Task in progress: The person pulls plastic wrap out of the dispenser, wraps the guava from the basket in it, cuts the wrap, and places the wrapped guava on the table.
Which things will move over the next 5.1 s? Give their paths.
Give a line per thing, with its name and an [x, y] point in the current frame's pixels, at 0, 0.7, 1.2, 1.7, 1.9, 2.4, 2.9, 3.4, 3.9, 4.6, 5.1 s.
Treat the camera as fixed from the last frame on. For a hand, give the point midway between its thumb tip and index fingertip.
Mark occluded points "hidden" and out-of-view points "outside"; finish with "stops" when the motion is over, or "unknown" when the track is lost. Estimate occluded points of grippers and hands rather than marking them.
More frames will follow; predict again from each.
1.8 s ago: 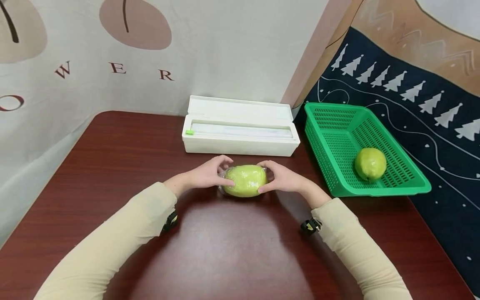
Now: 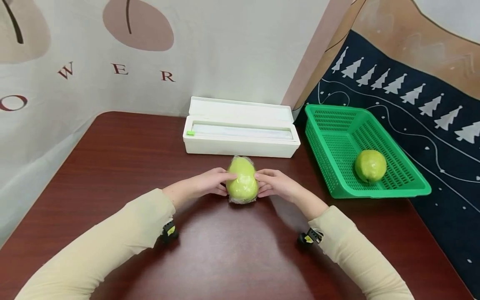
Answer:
plastic-wrapped green guava: [242, 180] [186, 143] [159, 136] [158, 139] [156, 144] [164, 138] stops
left hand: [225, 177] [170, 141] [142, 125] [138, 131] [137, 135] [142, 116] [190, 129] [189, 132] [187, 130] [207, 130] [211, 123]
right hand: [247, 176] [194, 140] [162, 135] [160, 142] [159, 146] [187, 157] [270, 136] [282, 132] [285, 134] [285, 130] [286, 126]

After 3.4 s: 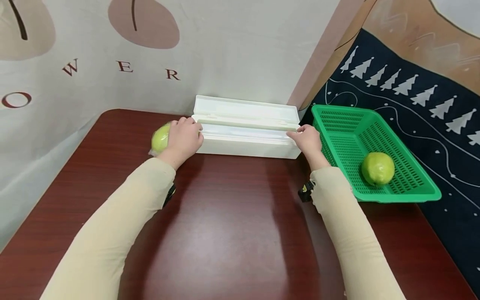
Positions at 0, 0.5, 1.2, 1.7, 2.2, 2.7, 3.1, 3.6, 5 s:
left hand: [192, 132] [190, 130] [211, 130] [214, 123] [216, 128] [212, 125] [212, 118] [207, 123] [199, 117]
right hand: [287, 133] [290, 134] [290, 130] [291, 127] stops

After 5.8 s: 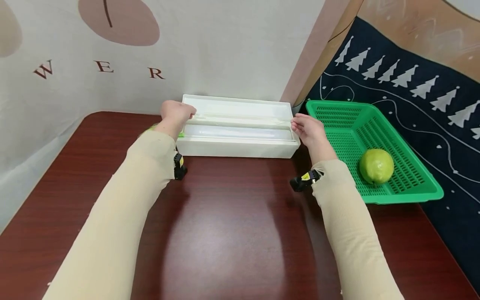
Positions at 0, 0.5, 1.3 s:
clear plastic wrap sheet: [243, 120] [244, 114] [248, 106]
left hand: [186, 111] [182, 99] [176, 82]
right hand: [287, 116] [298, 107] [316, 87]

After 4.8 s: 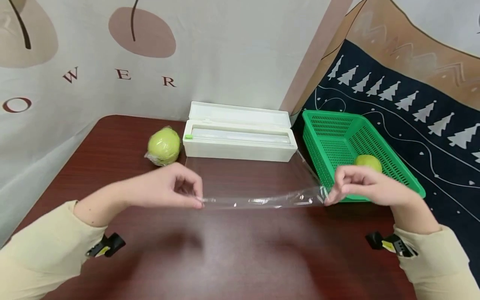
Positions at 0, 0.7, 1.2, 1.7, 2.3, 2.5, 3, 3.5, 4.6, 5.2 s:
green guava: [367, 165] [367, 165] [367, 165] [367, 165] [367, 165] [367, 165] [367, 170] [367, 170] [350, 164] [355, 153]

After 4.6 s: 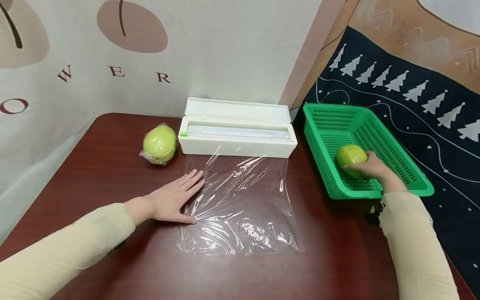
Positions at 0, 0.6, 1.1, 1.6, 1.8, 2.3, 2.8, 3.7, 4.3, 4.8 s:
green guava: [353, 161] [357, 149] [289, 144] [203, 181] [206, 198] [224, 211] stops
clear plastic wrap sheet: [238, 203] [238, 203] [238, 203] [238, 203] [238, 203] [238, 203] [238, 203] [227, 194] [228, 193] [233, 192]
right hand: [351, 159] [353, 145] [288, 143] [204, 177] [206, 193] [222, 207] [225, 209] [244, 191] [253, 202] [281, 230]

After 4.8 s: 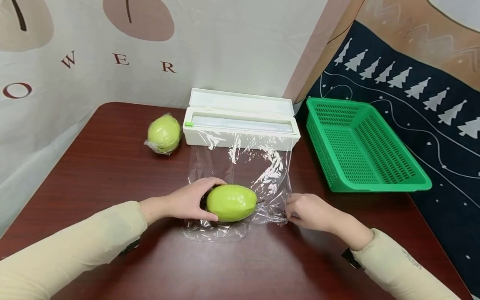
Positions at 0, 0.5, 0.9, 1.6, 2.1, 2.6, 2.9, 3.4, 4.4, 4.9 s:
green guava: [231, 203] [231, 203] [231, 204] [231, 203] [234, 204] [236, 211] [236, 211] [234, 207] [231, 188] [232, 181]
clear plastic wrap sheet: [239, 183] [241, 186] [241, 186] [245, 186] [245, 186] [245, 188] [245, 188] [246, 185] [244, 173] [248, 171]
left hand: [215, 202] [215, 202] [216, 203] [216, 203] [206, 209] [185, 242] [183, 244] [182, 241] [189, 207] [190, 172]
right hand: [284, 221] [307, 240] [286, 235] [303, 243] [302, 246] [308, 242] [308, 241] [311, 235] [305, 198] [297, 180]

